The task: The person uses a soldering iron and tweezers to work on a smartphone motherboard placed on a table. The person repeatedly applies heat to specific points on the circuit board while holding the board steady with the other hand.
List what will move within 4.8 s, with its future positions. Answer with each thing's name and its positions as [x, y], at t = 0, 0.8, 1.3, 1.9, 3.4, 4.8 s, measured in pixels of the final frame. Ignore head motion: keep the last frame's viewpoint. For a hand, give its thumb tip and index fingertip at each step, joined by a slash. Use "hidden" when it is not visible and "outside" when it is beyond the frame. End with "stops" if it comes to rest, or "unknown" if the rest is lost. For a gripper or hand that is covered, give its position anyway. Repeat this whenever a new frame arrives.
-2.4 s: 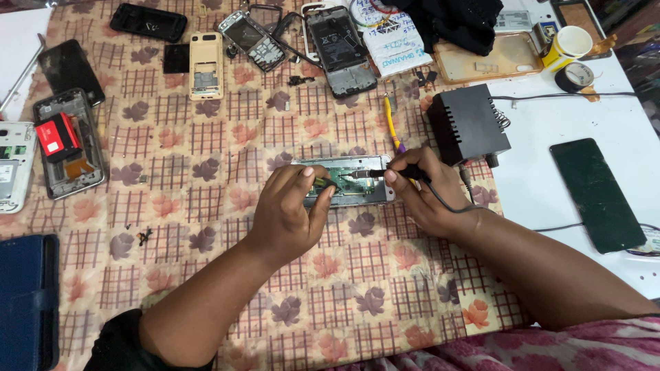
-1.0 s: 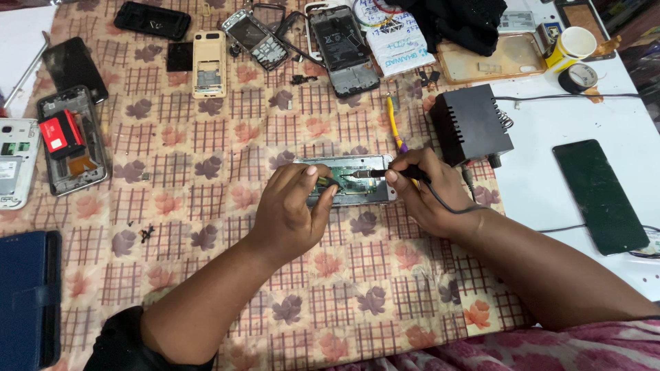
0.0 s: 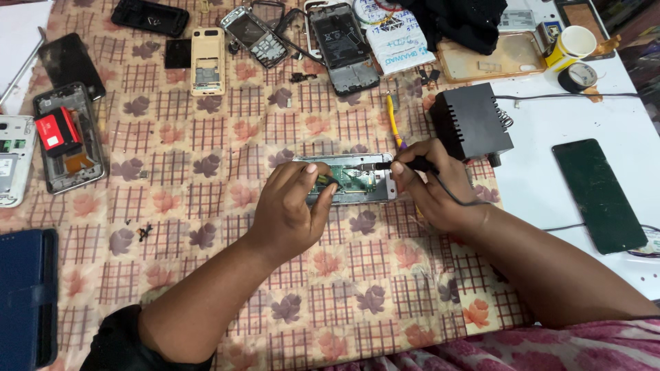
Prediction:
black corded soldering iron: [402, 165] [397, 172] [397, 171] [396, 173] [425, 169] [404, 166]
green-handled tweezers: [323, 179] [322, 179] [323, 179] [322, 180] [287, 152] [285, 159]
left hand: [332, 188]/[315, 170] [333, 187]/[316, 170] [333, 186]/[316, 172] [332, 187]/[315, 172] [295, 157]/[271, 137] [296, 161]/[267, 144]
right hand: [398, 167]/[407, 158] [391, 176]/[401, 165] [391, 175]/[402, 165] [391, 177]/[401, 167] [421, 166]/[431, 157] [398, 170]/[406, 161]

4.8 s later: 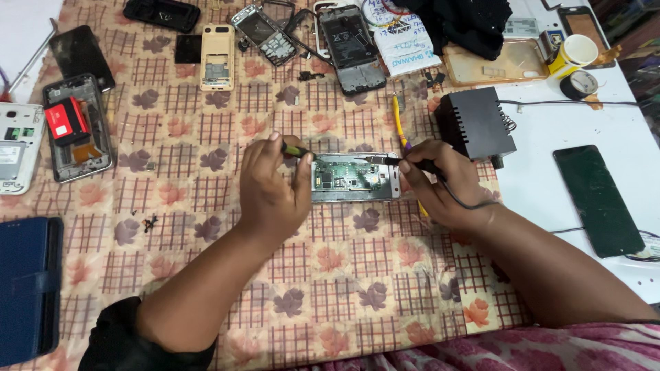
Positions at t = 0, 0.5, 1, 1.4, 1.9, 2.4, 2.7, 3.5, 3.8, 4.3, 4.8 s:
black corded soldering iron: [410, 163] [400, 162] [392, 166] [391, 165] [383, 163] [361, 140] [365, 134] [365, 132] [367, 129] [368, 123] [366, 128]
green-handled tweezers: [295, 151] [317, 165] [316, 164] [318, 164] [328, 170] [318, 179] stops
left hand: [305, 154]/[279, 135] [326, 173]/[309, 150] [323, 170]/[316, 161] [327, 170]/[308, 147] [333, 177]/[323, 161] [324, 183]/[308, 177] [326, 182]/[313, 160] [328, 183]/[310, 174] stops
right hand: [404, 166]/[413, 158] [391, 171]/[401, 154] [385, 175]/[391, 160] [384, 174]/[390, 160] [380, 172]/[384, 160] [357, 148]/[362, 131] [354, 139]/[363, 126] [356, 133]/[368, 124] [356, 130]/[367, 123] [360, 123]/[369, 117] [355, 129]/[365, 122]

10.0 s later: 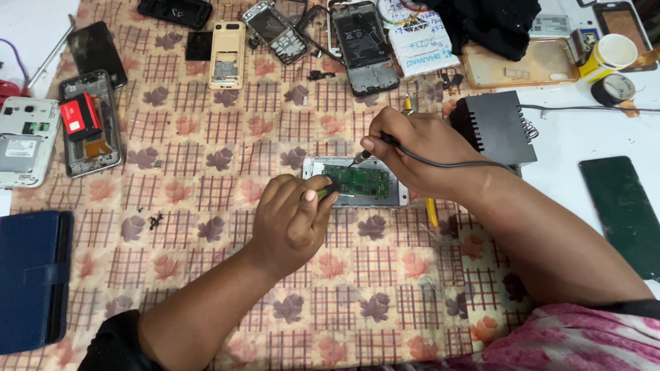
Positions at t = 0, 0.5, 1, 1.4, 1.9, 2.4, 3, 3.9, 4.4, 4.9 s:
black corded soldering iron: [377, 144] [379, 145] [378, 148] [379, 144] [376, 148] [374, 151] [372, 152] [369, 156] [408, 165] [413, 175]
right hand: [366, 147]/[382, 136] [368, 148]/[382, 134] [367, 149]/[381, 138] [366, 148]/[381, 136] [365, 151]/[378, 139] [363, 153]/[376, 142] [361, 156]/[374, 144] [358, 160]/[370, 148] [396, 165]/[408, 157] [405, 176]/[413, 170]

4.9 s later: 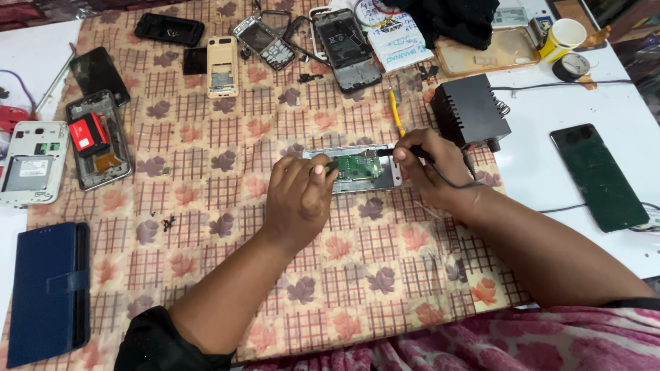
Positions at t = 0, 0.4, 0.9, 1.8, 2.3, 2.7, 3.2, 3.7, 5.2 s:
black corded soldering iron: [405, 151] [402, 158] stops
right hand: [398, 153]/[405, 147] [392, 158]/[403, 152] [393, 162]/[405, 157] stops

